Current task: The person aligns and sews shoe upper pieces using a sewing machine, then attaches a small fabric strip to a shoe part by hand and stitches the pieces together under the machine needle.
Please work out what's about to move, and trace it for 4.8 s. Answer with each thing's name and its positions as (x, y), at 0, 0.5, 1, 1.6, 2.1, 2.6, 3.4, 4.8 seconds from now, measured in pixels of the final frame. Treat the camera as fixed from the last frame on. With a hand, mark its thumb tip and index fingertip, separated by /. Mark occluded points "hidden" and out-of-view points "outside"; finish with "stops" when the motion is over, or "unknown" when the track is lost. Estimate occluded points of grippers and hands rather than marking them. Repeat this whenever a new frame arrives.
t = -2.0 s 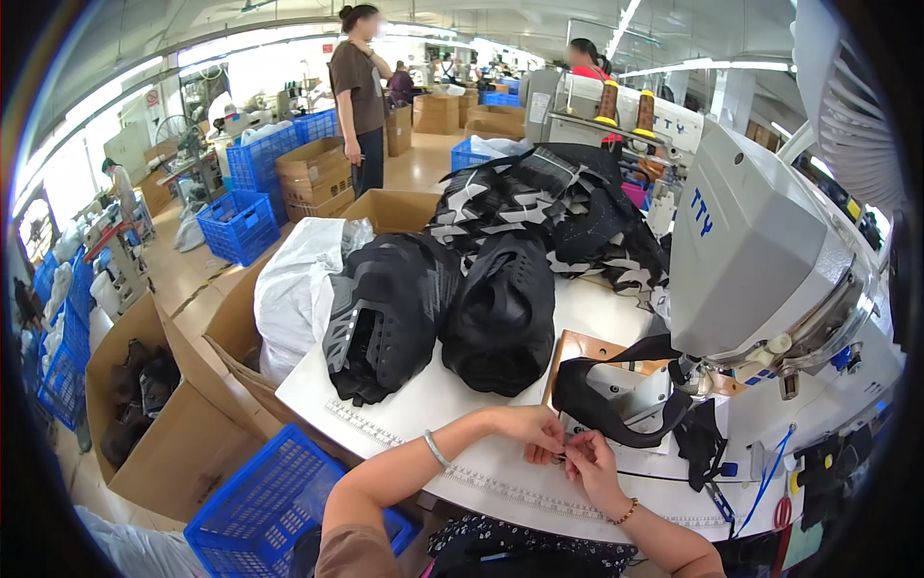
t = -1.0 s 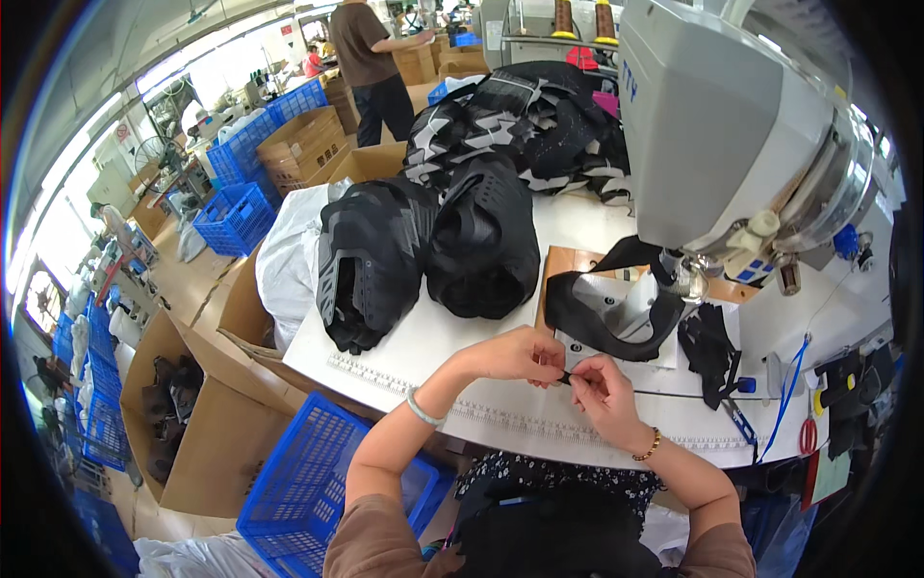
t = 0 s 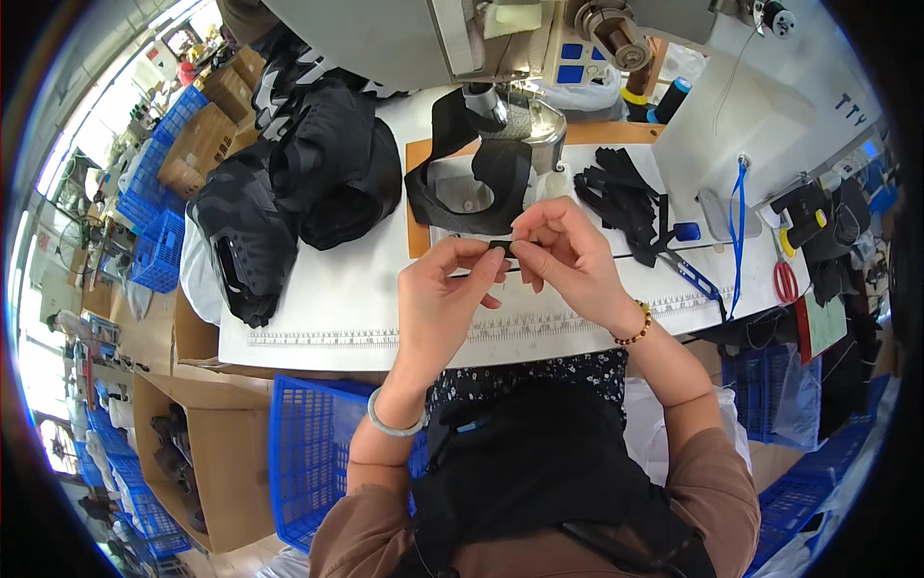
black shoe upper: (468, 176) (468, 176) (468, 176) (468, 176) (468, 176) (468, 176) (468, 176) (499, 181)
small black fabric strip: (501, 249) (503, 244) (498, 239) (493, 237) (514, 237) (522, 239) (513, 234) (479, 144)
left hand: (498, 256)/(497, 251) (485, 249)/(489, 249) (481, 241)/(483, 243) (471, 243)/(473, 244) (489, 248)/(496, 241) (500, 253)/(509, 244) (490, 238)/(497, 245) (459, 144)/(468, 156)
right hand: (522, 254)/(522, 223) (520, 260)/(515, 231) (515, 255)/(506, 225) (510, 254)/(503, 225) (524, 245)/(527, 222) (532, 249)/(546, 220) (525, 254)/(512, 216) (534, 176)/(564, 174)

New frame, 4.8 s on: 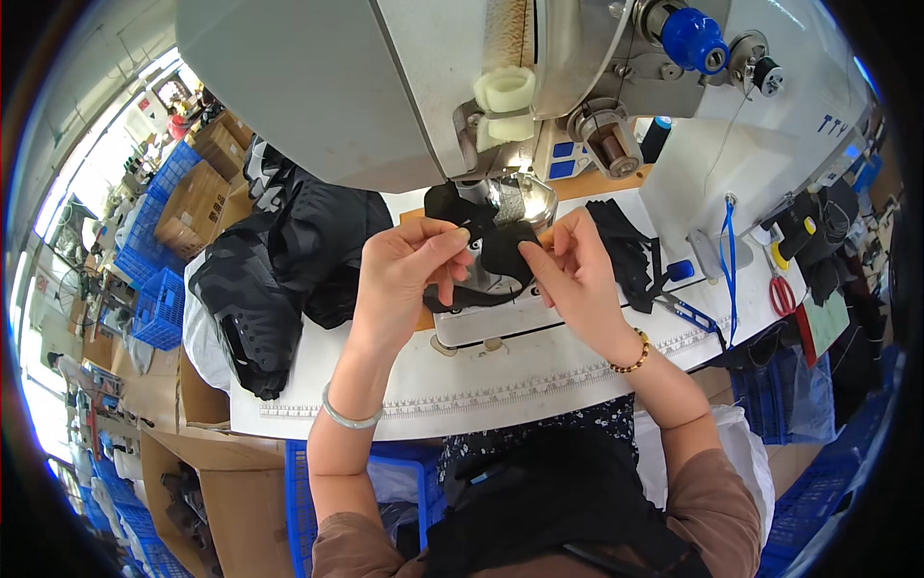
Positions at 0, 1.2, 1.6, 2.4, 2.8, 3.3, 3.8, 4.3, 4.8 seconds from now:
small black fabric strip: (474, 231) (500, 233) (504, 233) (495, 219) stops
left hand: (454, 234)/(463, 243) (487, 229)/(483, 241) (490, 228)/(484, 242) (481, 212)/(482, 221) (479, 212)/(482, 217) (479, 209)/(483, 214) (481, 213)/(484, 212) stops
right hand: (528, 255)/(557, 249) (527, 267)/(516, 230) (527, 267)/(517, 230) (525, 257)/(516, 219) (520, 260)/(516, 220) (519, 257)/(515, 215) (522, 257)/(518, 224) (524, 248)/(545, 239) (526, 252)/(548, 246)

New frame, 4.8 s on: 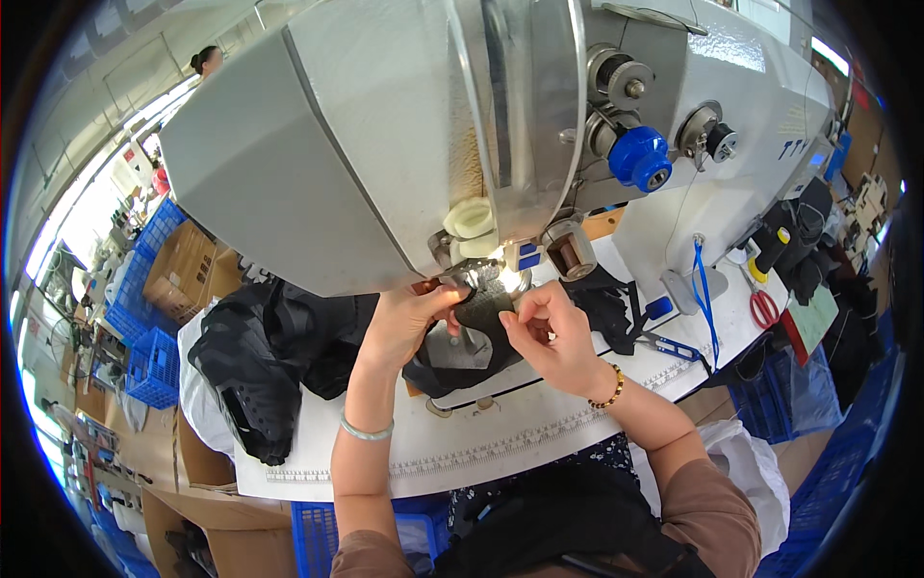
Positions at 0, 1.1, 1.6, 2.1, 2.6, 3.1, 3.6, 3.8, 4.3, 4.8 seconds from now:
black shoe upper: (476, 327) (434, 367) (348, 420) (349, 433) (337, 432) (346, 439) (349, 435) (347, 432) (354, 428) (353, 423)
small black fabric strip: (476, 292) (448, 349) (426, 376) (403, 402) (380, 429) (397, 422) (399, 406) (388, 406) (397, 406) (406, 423)
left hand: (459, 288)/(459, 285) (426, 348)/(428, 337) (330, 461)/(335, 462) (383, 420)/(390, 408) (376, 429)/(372, 410) (392, 433)/(396, 417) (380, 428)/(400, 421) (372, 425)/(397, 416) (382, 421)/(394, 411) (386, 417)/(396, 403)
right hand: (507, 323)/(527, 315) (477, 389)/(491, 367) (397, 413)/(395, 385) (370, 408)/(360, 387) (419, 443)/(390, 453) (404, 443)/(401, 415) (410, 429)/(414, 409) (418, 426)/(421, 407) (431, 411)/(410, 404) (428, 429)/(406, 424)

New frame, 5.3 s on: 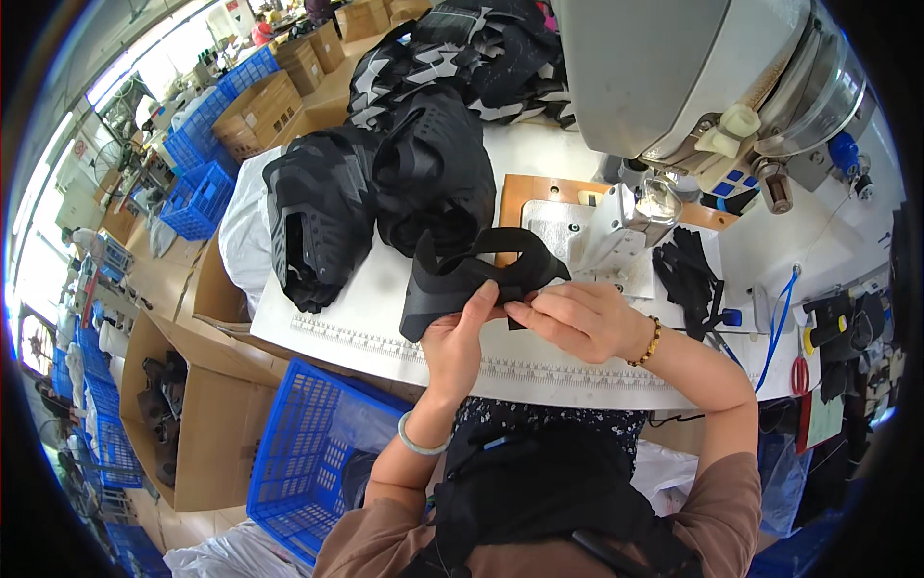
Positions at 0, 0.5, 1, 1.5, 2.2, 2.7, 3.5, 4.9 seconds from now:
black shoe upper: (469, 282) (449, 308) (312, 239) (340, 197) stops
black shoe upper: (432, 159) (432, 159) (432, 159) (432, 159) (432, 159) (497, 249) (574, 256) (599, 229)
small black fabric strip: hidden hidden hidden hidden hidden hidden (693, 250) (639, 314)
left hand: (483, 289)/(491, 276) (413, 318)/(448, 305) (266, 271)/(275, 273) (296, 194)/(283, 186) (421, 131)/(396, 141) (493, 216)/(490, 243) (589, 176)/(580, 195) (635, 330)/(631, 335)
right hand: (542, 325)/(520, 306) (512, 391)/(511, 376) (345, 356)/(343, 345) (375, 336)/(370, 328) (696, 295)/(702, 285) (695, 256)/(695, 255) (699, 258)/(691, 252) (644, 326)/(646, 329)

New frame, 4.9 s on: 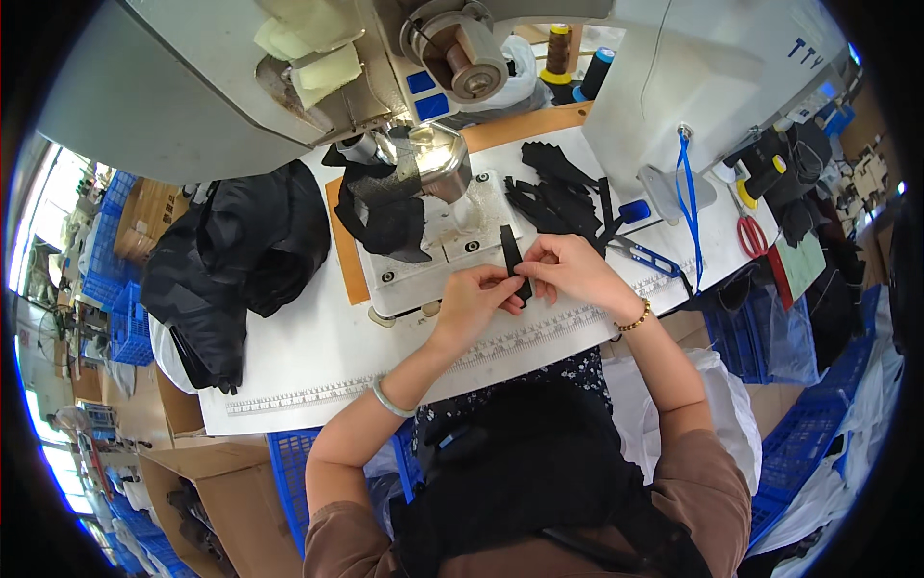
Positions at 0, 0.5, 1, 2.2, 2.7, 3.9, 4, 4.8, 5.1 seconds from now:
black shoe upper: (381, 211) (381, 211) (381, 211) (381, 211) (381, 211) (381, 211) (381, 211) (381, 211) (400, 220)
small black fabric strip: (514, 260) (517, 264) (500, 269) (470, 296) (472, 292) (456, 294) (457, 295) (391, 261) (379, 222)
left hand: (516, 279)/(518, 284) (501, 275)/(513, 254) (487, 290)/(490, 265) (459, 295)/(454, 288) (454, 301)/(452, 296) (427, 309)/(428, 305) (431, 310)/(432, 305) (387, 272)/(390, 268) (363, 219)/(368, 225)
right hand: (523, 271)/(531, 272) (535, 279)/(532, 272) (512, 287)/(512, 269) (475, 290)/(477, 281) (484, 295)/(477, 256) (467, 305)/(470, 271) (468, 303)/(471, 266) (452, 253)/(466, 225) (431, 232)/(464, 228)

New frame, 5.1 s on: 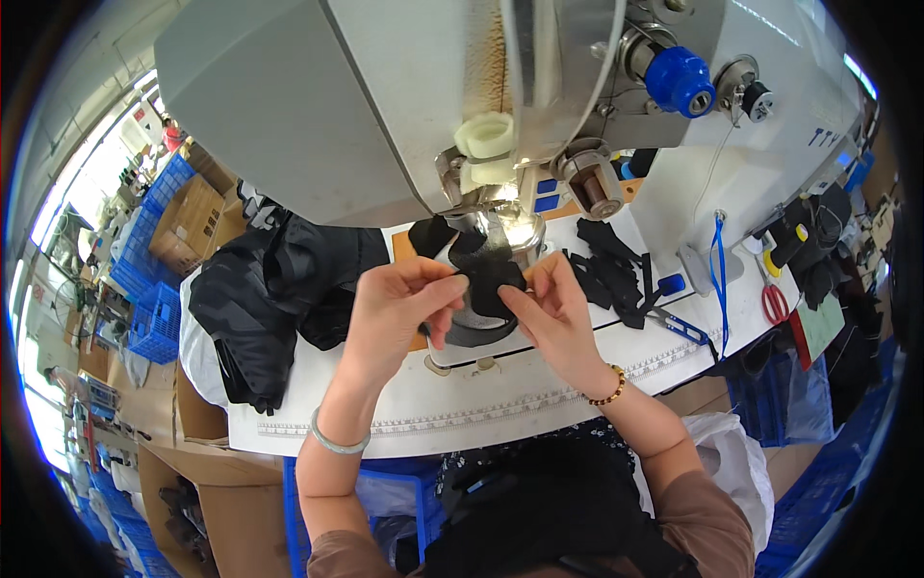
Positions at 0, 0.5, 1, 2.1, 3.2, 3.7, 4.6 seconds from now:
small black fabric strip: (465, 282) (490, 276) (491, 273) (492, 273) (485, 245) stops
left hand: (453, 278)/(453, 283) (479, 274)/(473, 291) (478, 270)/(473, 277) (476, 266)/(472, 276) (467, 234)/(468, 242) stops
right hand: (506, 295)/(533, 295) (509, 305)/(501, 279) (510, 299)/(504, 274) (508, 307)/(507, 276) (502, 278)/(500, 247) stops

